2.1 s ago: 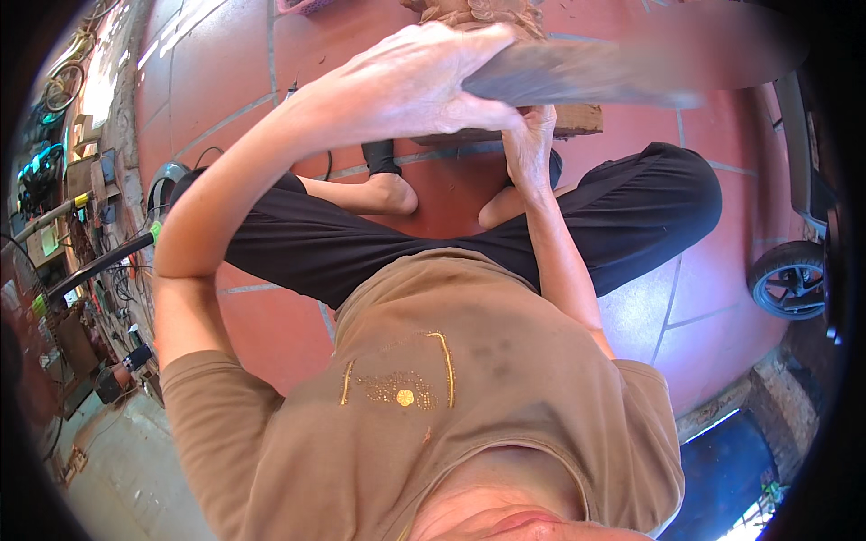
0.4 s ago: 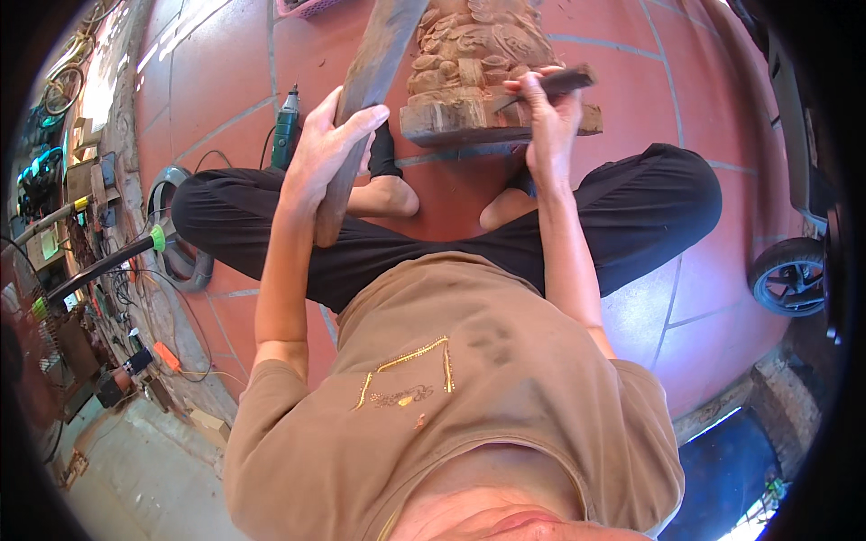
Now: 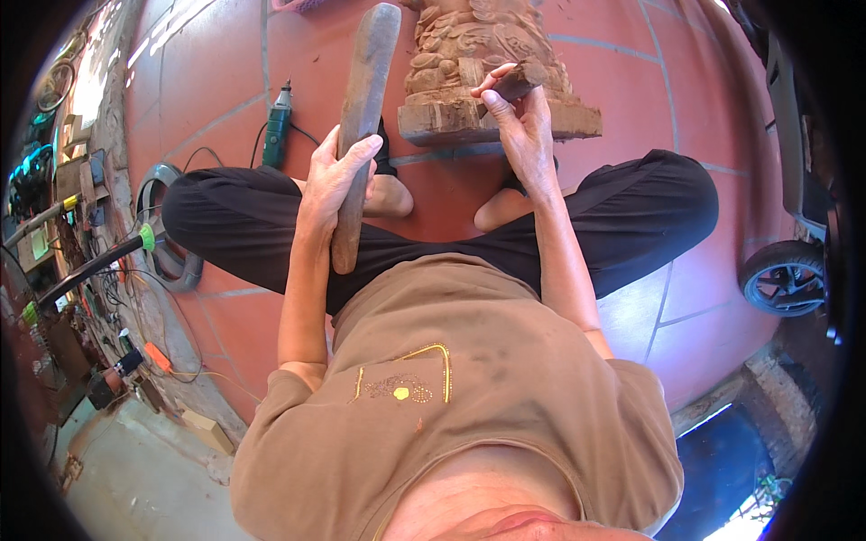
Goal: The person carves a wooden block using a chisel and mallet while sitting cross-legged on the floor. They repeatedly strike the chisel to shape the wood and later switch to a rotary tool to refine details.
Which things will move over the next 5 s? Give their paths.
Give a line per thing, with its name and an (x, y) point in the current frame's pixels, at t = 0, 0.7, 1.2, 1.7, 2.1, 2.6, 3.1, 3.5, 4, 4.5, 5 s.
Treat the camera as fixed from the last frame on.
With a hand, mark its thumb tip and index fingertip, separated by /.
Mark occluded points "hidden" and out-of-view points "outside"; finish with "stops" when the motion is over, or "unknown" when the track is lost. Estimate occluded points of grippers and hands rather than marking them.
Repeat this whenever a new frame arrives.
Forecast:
long wooden mallet club: (360, 130) (347, 144) (339, 148) (333, 149) (317, 152) (294, 148) (298, 142) (322, 139) (307, 147) (329, 149) (322, 152)
dark metal chisel: (509, 87) (410, 128) (402, 127) (402, 123) (404, 109) (399, 113) (403, 104) (407, 102) (406, 102) stops
left hand: (375, 135)/(372, 134) (364, 149)/(362, 149) (356, 150)/(352, 154) (355, 157)/(351, 152) (335, 164)/(335, 150) (323, 167)/(317, 145) (335, 166)/(326, 144) (346, 167)/(337, 147) (334, 168)/(331, 151) (352, 164)/(349, 156) (343, 165)/(342, 154)
right hand: (484, 92)/(494, 74) (415, 133)/(410, 111) (404, 127)/(390, 110) (403, 126)/(390, 106) (405, 114)/(397, 93) (402, 115)/(392, 94) (403, 108)/(398, 88) stops

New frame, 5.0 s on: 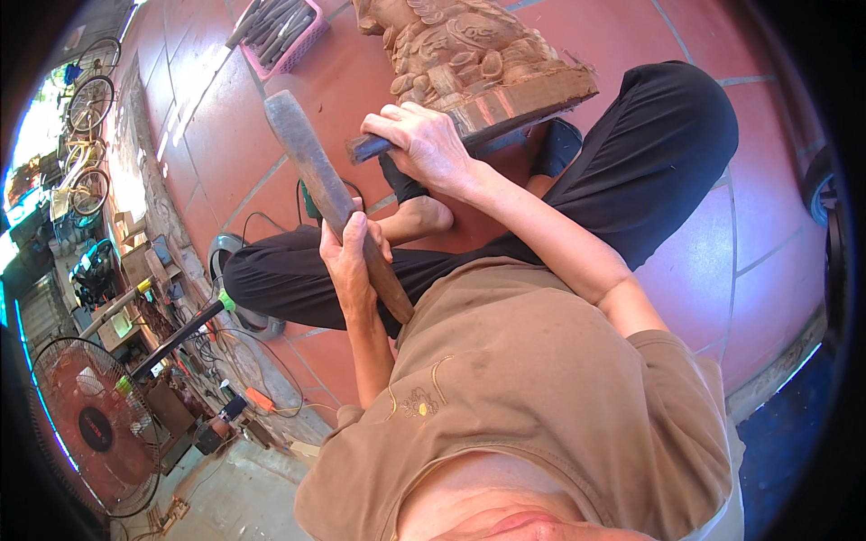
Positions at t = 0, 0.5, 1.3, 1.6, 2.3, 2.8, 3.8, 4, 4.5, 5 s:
long wooden mallet club: (336, 206) (296, 218) (305, 211) (354, 203) (340, 203) (350, 173) (451, 17) (437, 58) (342, 127) (354, 136)
dark metal chisel: (390, 141) (387, 135) (393, 127) (391, 129) (485, 59) (491, 67) (481, 79) (479, 85) (500, 75) (484, 79)
left hand: (356, 212)/(356, 201) (317, 221)/(317, 204) (330, 216)/(328, 199) (371, 214)/(371, 204) (357, 204)/(362, 200) (375, 187)/(369, 177) (530, 74)/outside (445, 95)/(428, 46) (376, 138)/(362, 119) (392, 147)/(369, 120)
right hand: (390, 139)/(376, 125) (392, 136)/(374, 121) (393, 127)/(377, 115) (398, 132)/(379, 117) (449, 43)/(459, 40) (453, 56)/(467, 52) (448, 65)/(461, 59) (455, 65)/(468, 60) (466, 62)/(482, 58) (447, 81)/(461, 75)

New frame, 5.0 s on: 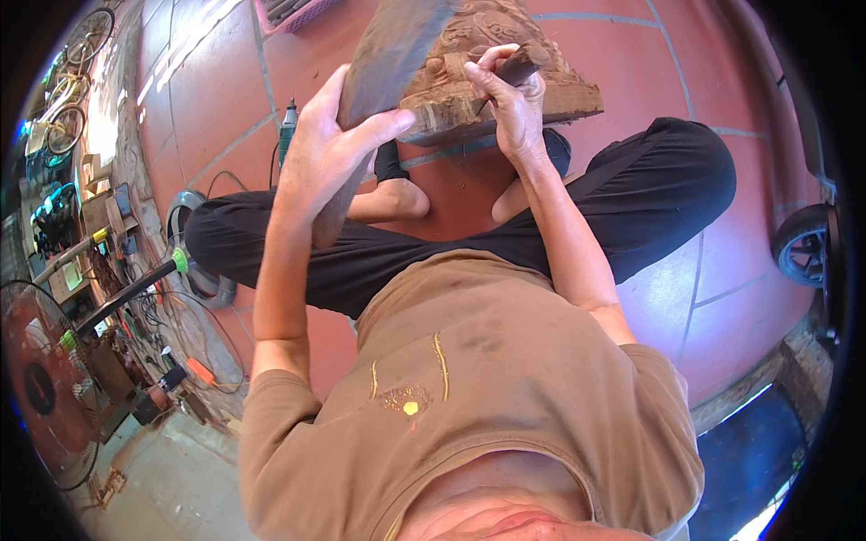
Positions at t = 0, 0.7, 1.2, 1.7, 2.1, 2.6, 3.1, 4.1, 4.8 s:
long wooden mallet club: (369, 95) (468, 22) (392, 62) (353, 128) (347, 155) (344, 156) (345, 161) stops
dark metal chisel: (503, 74) (516, 77) (515, 78) (429, 120) (403, 153) (399, 150) (400, 145) (403, 135) (402, 133)
left hand: (408, 113)/(387, 84) (500, 82)/(474, 19) (428, 96)/(403, 65) (368, 135)/(372, 129) (360, 158)/(365, 155) (360, 159)/(360, 159) (359, 162)/(360, 163) (366, 167)/(368, 162) (364, 169)/(367, 163)
right hand: (466, 67)/(482, 66) (478, 65)/(492, 63) (483, 62)/(497, 61) (419, 124)/(420, 102) (402, 151)/(385, 138) (397, 148)/(380, 135) (400, 146)/(381, 133) (392, 140)/(386, 122) (393, 136)/(384, 119)

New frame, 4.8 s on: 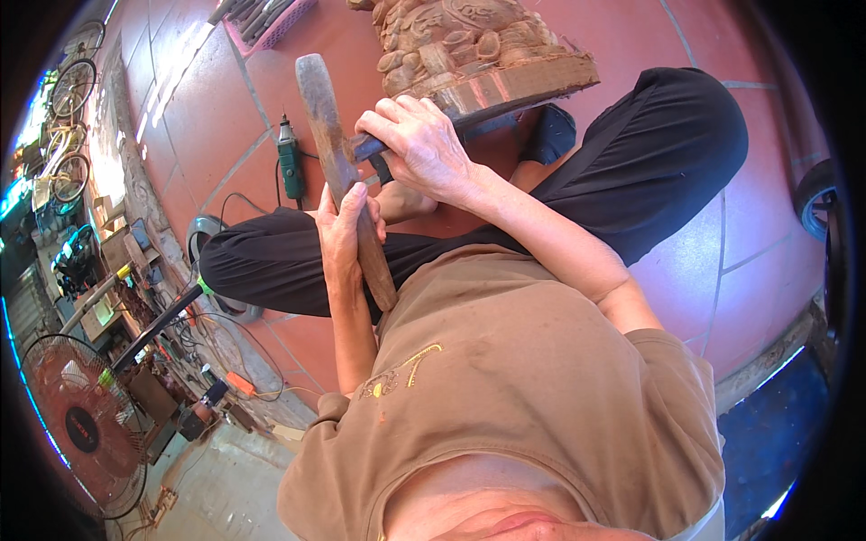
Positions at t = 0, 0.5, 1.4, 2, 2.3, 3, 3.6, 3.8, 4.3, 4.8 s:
long wooden mallet club: (341, 180) (340, 180) (327, 188) (336, 189) (298, 212) (331, 193) (316, 202) (318, 200) (312, 203) (281, 213)
dark metal chisel: (388, 139) (387, 138) (384, 129) (386, 127) (387, 128) (391, 123) (378, 129) (378, 126) (380, 119) (379, 119)
left hand: (358, 182)/(361, 174) (357, 183)/(360, 174) (355, 213)/(346, 190) (366, 221)/(354, 202) (347, 224)/(336, 203) (356, 214)/(352, 201) (340, 215)/(338, 202) (343, 215)/(340, 201) (337, 219)/(332, 201) (312, 226)/(306, 204)
right hand: (381, 144)/(367, 130) (382, 144)/(367, 130) (386, 133)/(375, 120) (387, 133)/(378, 119) (387, 132)/(379, 118) (387, 126)/(381, 113) (385, 132)/(368, 120) (384, 128)/(368, 115) stops

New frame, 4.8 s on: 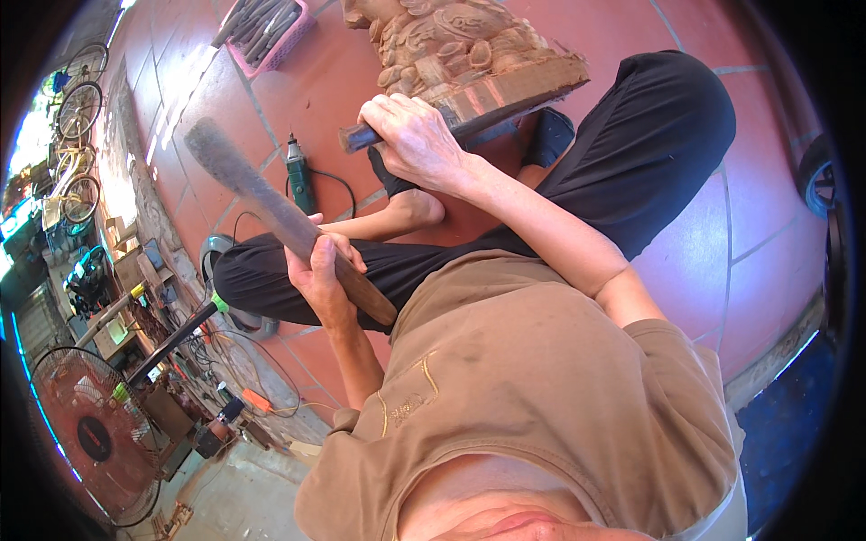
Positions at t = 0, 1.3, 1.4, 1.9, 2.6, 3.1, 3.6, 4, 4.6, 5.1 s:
long wooden mallet club: (292, 225) (343, 203) (340, 201) (327, 203) (323, 205) (326, 198) (348, 191) (326, 206) (347, 191) (354, 181)
dark metal chisel: (382, 131) (383, 128) (384, 126) (390, 112) (383, 129) (383, 124) (386, 122) (482, 53) (482, 57) (464, 70)
left hand: (322, 236)/(316, 216) (365, 227)/(357, 211) (365, 226)/(358, 211) (350, 218)/(349, 205) (346, 219)/(344, 205) (356, 220)/(352, 200) (375, 216)/(368, 199) (349, 217)/(346, 202) (369, 206)/(365, 192) (380, 205)/(371, 189)
right hand: (384, 136)/(372, 122) (386, 130)/(375, 117) (386, 129)/(377, 117) (391, 119)/(382, 106) (388, 132)/(373, 120) (388, 128)/(376, 116) (386, 127)/(374, 114) (449, 37)/(461, 35) (454, 49)/(471, 42) (427, 77)/(444, 75)

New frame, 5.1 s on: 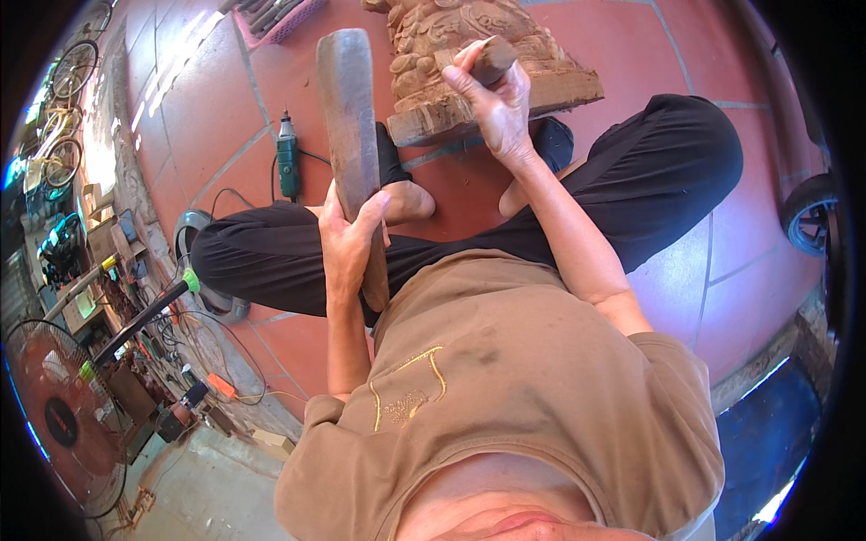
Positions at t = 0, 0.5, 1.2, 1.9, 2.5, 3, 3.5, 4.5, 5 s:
long wooden mallet club: (356, 165) (397, 74) (392, 51) (343, 80) (410, 62) (478, 49) (380, 29) (444, 81) (445, 103)
dark metal chisel: (487, 68) (493, 61) (502, 59) (522, 76) (514, 80) (524, 83) (514, 89) stops
left hand: (381, 192)/(371, 175) (447, 110)/(407, 52) (428, 89)/(394, 50) (399, 83)/(384, 57) (440, 102)/(416, 58) (495, 114)/(457, 45) (432, 46)/(385, 10) (449, 119)/(412, 77) (458, 128)/(458, 70)
right hand: (448, 68)/(466, 69) (456, 56)/(468, 53) (473, 49)/(485, 45) (496, 65)/(519, 59) (479, 75)/(503, 72) (478, 79)/(495, 70) (492, 82)/(506, 78) (480, 88)/(500, 83) (523, 71)/(525, 57)

